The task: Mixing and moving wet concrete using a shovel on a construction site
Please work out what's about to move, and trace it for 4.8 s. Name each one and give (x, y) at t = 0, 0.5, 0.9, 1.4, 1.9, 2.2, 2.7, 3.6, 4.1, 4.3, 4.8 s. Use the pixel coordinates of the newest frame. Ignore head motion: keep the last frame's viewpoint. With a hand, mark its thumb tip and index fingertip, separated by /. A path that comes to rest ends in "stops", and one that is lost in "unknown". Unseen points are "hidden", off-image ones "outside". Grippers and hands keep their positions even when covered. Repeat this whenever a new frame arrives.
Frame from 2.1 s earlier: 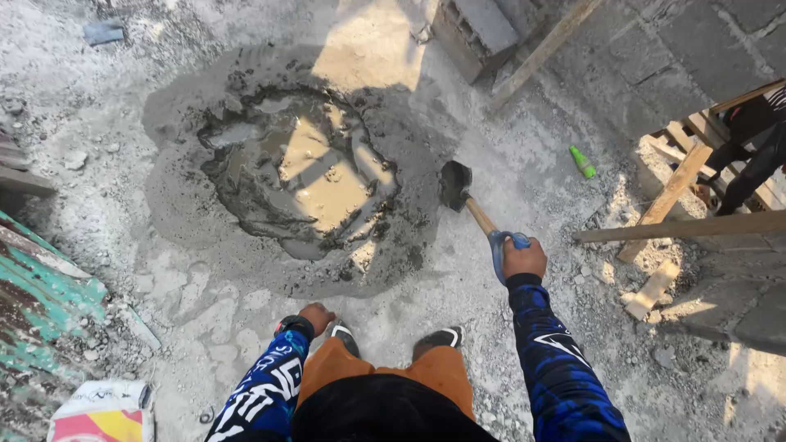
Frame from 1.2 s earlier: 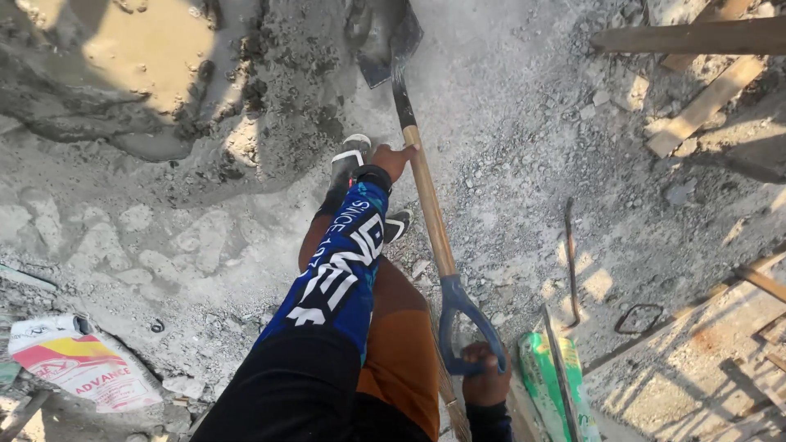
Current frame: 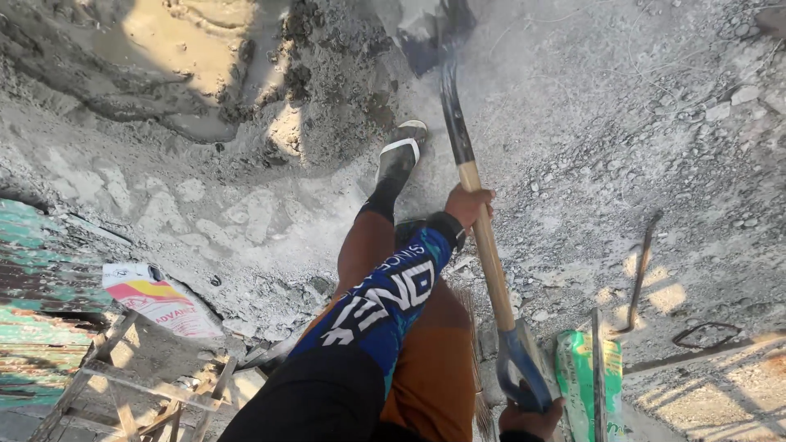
shovel with wooden shaft and blue D-grip: (472, 184) (447, 206) (454, 176) (487, 107) outside (526, 101) (498, 71) outside outside outside outside
left hand: (496, 191)/(484, 193) (465, 205)/(460, 209) (475, 169)/(469, 174) (508, 112)/(495, 117) outside (560, 90)/(553, 106) (520, 49)/(523, 72) outside outside outside outside
right hand: (566, 399)/(537, 379) (535, 381)/(512, 379) (558, 386)/(541, 366) (567, 309)/(543, 309) (640, 246)/(622, 239) (688, 352)/(631, 326) (731, 283)/(672, 273) outside/(731, 120) outside outside outside

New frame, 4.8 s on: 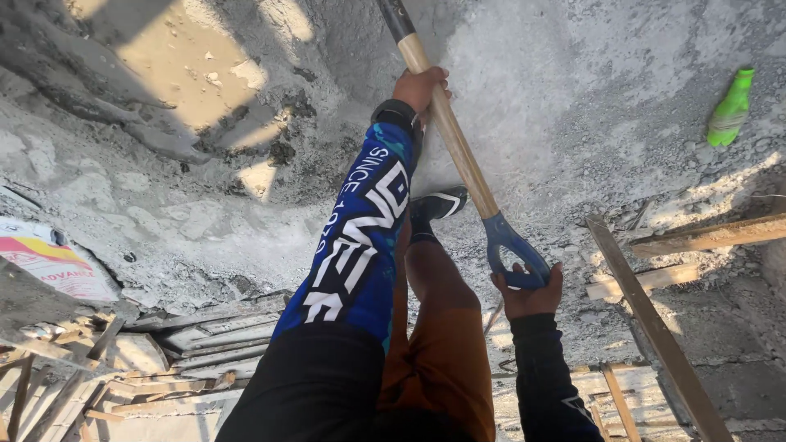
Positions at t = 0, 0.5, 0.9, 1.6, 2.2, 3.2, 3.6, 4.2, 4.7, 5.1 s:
shovel with wooden shaft and blue D-grip: (425, 74) (470, 173) (424, 189) (492, 58) (389, 60) (484, 63) outside outside outside outside
left hand: (444, 70)/(440, 74) (491, 177)/(486, 180) (442, 187)/(438, 193) (513, 65)/(504, 74) (407, 44)/(402, 56) (512, 50)/(518, 65) outside outside outside outside
right hand: (562, 263)/(532, 269) (569, 371)/(536, 358) (556, 354)/(522, 351) (559, 289)/(525, 294) (600, 321)/(579, 297) (705, 281)/(672, 280) (704, 250)/(648, 249) (678, 89)/(622, 112) (760, 163)/(697, 167) (703, 134)/(635, 155)

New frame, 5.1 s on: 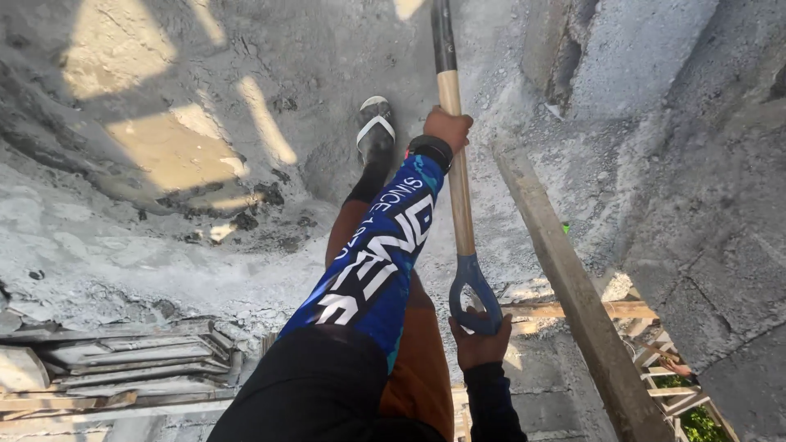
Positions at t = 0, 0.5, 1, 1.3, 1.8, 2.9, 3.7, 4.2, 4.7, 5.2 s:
shovel with wooden shaft and blue D-grip: (451, 104) (351, 87) (286, 77) (319, 15) outside outside outside outside outside outside
left hand: (467, 120)/(456, 117) (372, 95)/(365, 97) (316, 64)/(316, 80) outside outside outside outside outside outside outside
right hand: (512, 314)/(482, 318) (521, 251)/(489, 265) (563, 278)/(554, 255) (644, 192)/(607, 190) (779, 145)/(713, 166) (767, 92)/(685, 117) outside outside unknown

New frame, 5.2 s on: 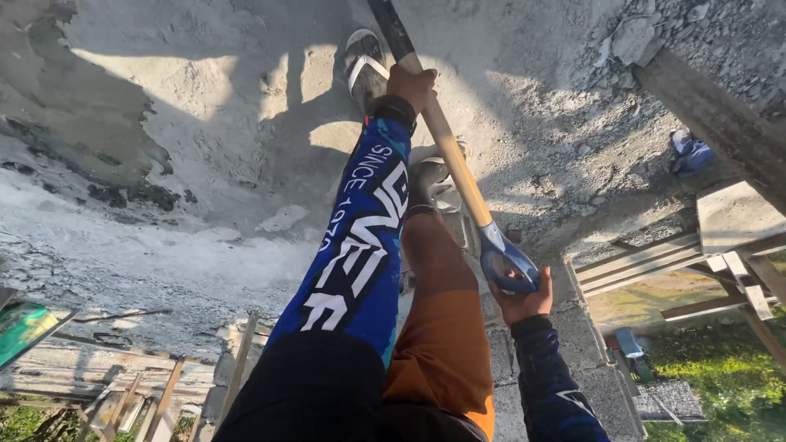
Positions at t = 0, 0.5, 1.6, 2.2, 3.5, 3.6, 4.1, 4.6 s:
shovel with wooden shaft and blue D-grip: (419, 82) (315, 110) outside (254, 92) outside outside outside outside
left hand: (434, 70)/(419, 74) (316, 76)/(316, 84) outside (259, 62)/(261, 77) outside outside outside outside
right hand: (549, 267)/(524, 269) (516, 334)/(500, 316) (536, 220)/(506, 218) (576, 286)/(565, 250) (712, 14)/(658, 56) (689, 69)/(618, 102) (707, 133)/(639, 160) (723, 93)/(634, 128)

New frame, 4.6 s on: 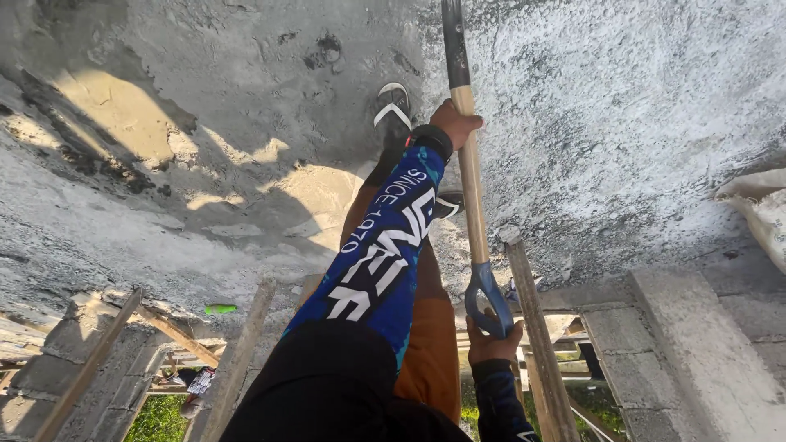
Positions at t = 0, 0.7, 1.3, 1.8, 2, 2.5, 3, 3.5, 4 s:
shovel with wooden shaft and blue D-grip: (464, 113) (378, 95) (497, 112) (481, 89) (486, 108) (437, 81) outside outside outside
left hand: (482, 118)/(464, 112) (393, 78)/(389, 83) (520, 110)/(503, 117) (505, 85)/(486, 92) (510, 102)/(490, 109) (457, 57)/(450, 63) outside outside outside
right hand: (523, 322)/(495, 318) (584, 242)/(562, 243) (643, 335)/(591, 324) (694, 265)/(640, 272) (743, 262)/(692, 274) (777, 199)/(728, 203) outside/(735, 173) (714, 70)/(662, 97) outside/(711, 128)

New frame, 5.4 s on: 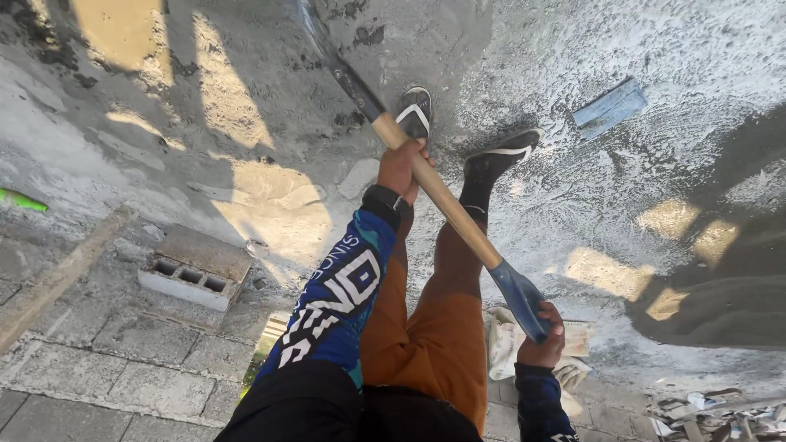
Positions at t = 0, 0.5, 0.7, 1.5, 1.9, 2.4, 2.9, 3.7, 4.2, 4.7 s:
shovel with wooden shaft and blue D-grip: (402, 145) (554, 164) (531, 149) (493, 94) outside outside (357, 10) outside outside outside
left hand: (425, 139)/(419, 146) (571, 179)/(561, 181) (553, 157)/(542, 164) (532, 95)/(523, 105) (624, 12)/(585, 20) outside (387, 2)/(390, 17) outside outside outside
right hand: (559, 327)/(540, 319) (628, 369)/(592, 362) (635, 339)/(602, 335) (682, 273)/(654, 280) (684, 253)/(651, 256) (677, 148)/(647, 166) (645, 200)/(614, 204) (643, 160)/(615, 170) (543, 141)/(552, 135) outside/(752, 77)

